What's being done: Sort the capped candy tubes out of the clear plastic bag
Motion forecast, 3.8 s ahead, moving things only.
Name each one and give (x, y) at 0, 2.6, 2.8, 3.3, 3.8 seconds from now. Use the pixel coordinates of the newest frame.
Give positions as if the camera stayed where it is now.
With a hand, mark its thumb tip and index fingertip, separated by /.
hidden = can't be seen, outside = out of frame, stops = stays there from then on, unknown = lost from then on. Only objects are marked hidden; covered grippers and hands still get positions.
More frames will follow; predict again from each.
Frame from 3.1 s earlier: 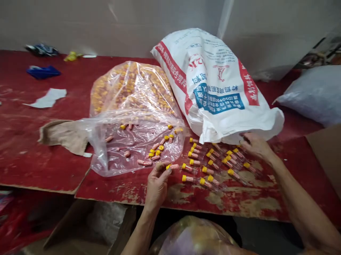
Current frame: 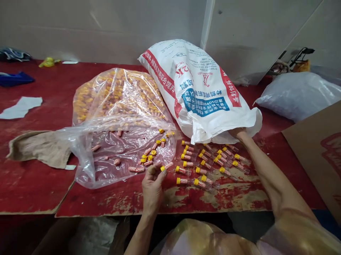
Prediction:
pink candy stick with yellow cap: hidden (143, 158) (157, 157) (195, 166) (199, 177)
clear plastic tube: hidden hidden hidden (221, 157) (207, 178)
left hand: (165, 169)/(160, 165) (141, 159)/(136, 159) (154, 158)/(150, 157) (193, 167)/(189, 162) (195, 177)/(200, 175)

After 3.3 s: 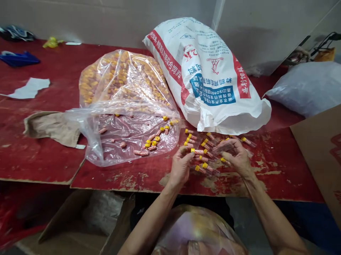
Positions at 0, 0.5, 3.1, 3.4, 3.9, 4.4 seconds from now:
pink candy stick with yellow cap: (197, 152) (201, 162) hidden hidden hidden hidden
clear plastic tube: (224, 145) (208, 164) hidden hidden hidden hidden
pink candy stick with yellow cap: hidden hidden (163, 157) (180, 156) (182, 164) (182, 163)
clear plastic tube: hidden hidden hidden (212, 150) (205, 158) (196, 164)
left hand: (196, 152)/(192, 148) (196, 162)/(201, 160) (162, 157)/(156, 154) (180, 156)/(176, 151) (182, 165)/(177, 160) (181, 164)/(181, 158)
right hand: (222, 152)/(224, 143) (202, 167)/(200, 160) (223, 112)/(223, 115) (212, 157)/(207, 150) (204, 161)/(208, 153) (196, 168)/(194, 161)

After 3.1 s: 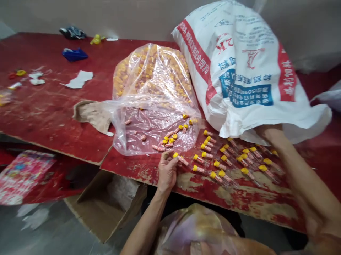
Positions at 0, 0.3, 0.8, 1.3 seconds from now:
pink candy stick with yellow cap: (180, 158) (199, 161) (200, 170) (200, 169)
clear plastic tube: hidden (235, 161) (227, 168) (215, 173)
left hand: (179, 158)/(173, 152) (199, 162)/(194, 155) (199, 172)/(195, 164) (199, 170)/(199, 163)
right hand: (254, 116)/(253, 120) (235, 169)/(230, 159) (225, 172)/(230, 164) (214, 177)/(213, 169)

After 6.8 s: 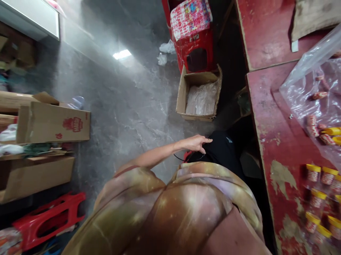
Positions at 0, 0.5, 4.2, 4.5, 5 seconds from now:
left hand: (206, 156)/(215, 142) (206, 150)/(212, 148) outside outside outside

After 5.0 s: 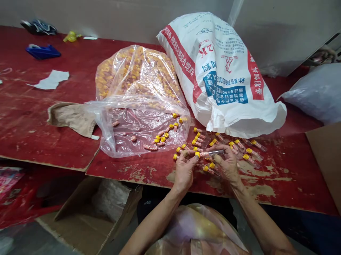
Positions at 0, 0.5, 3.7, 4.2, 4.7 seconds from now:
pink candy stick with yellow cap: (201, 154) (203, 162) hidden hidden hidden
clear plastic tube: (216, 152) (210, 165) hidden hidden hidden
pink candy stick with yellow cap: hidden hidden (162, 160) (163, 160) (175, 157)
left hand: (200, 157)/(195, 153) (199, 163)/(202, 158) (164, 160)/(163, 159) (165, 161)/(161, 158) (176, 159)/(171, 154)
right hand: (213, 156)/(217, 150) (205, 166)/(207, 162) unknown

